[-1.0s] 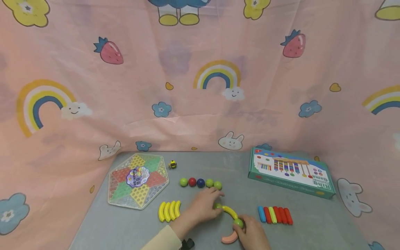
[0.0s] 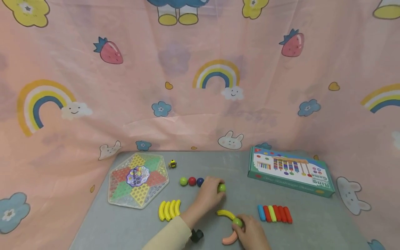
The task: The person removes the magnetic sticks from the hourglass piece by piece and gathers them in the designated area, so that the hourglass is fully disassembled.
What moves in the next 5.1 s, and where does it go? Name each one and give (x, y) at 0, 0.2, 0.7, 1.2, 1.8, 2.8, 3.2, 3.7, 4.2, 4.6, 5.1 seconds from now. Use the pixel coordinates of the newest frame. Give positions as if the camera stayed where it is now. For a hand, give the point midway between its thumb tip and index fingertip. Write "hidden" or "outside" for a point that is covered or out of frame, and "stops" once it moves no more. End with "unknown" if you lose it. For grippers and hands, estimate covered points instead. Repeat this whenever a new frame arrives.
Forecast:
yellow curved magnetic stick: (227, 213) (227, 213) (226, 213) (223, 216) (219, 218) (208, 216) (190, 207) (183, 208) stops
green magnetic ball: (238, 223) (238, 223) (238, 223) (233, 223) (229, 217) (236, 218) (236, 218) (239, 218) (234, 226) (230, 228) (236, 225)
pink curved magnetic stick: (231, 240) (231, 240) (230, 239) (229, 241) (229, 237) (234, 236) (234, 236) (232, 233) (219, 221) (221, 226) (217, 224)
left hand: (230, 188) (234, 182) (233, 181) (229, 214) (223, 220) (219, 218) (202, 207) (196, 206) (220, 217) (230, 227) (227, 222)
right hand: (238, 222) (238, 222) (238, 221) (235, 222) (232, 217) (238, 217) (238, 217) (240, 217) (233, 223) (231, 227) (236, 224)

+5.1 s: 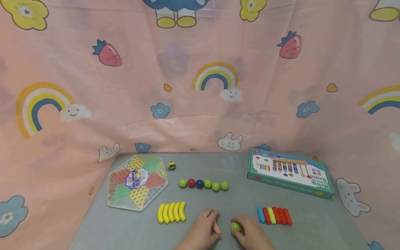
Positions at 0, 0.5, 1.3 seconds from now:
pink curved magnetic stick: (216, 226) (193, 209) hidden
left hand: (226, 224) (204, 207) unknown

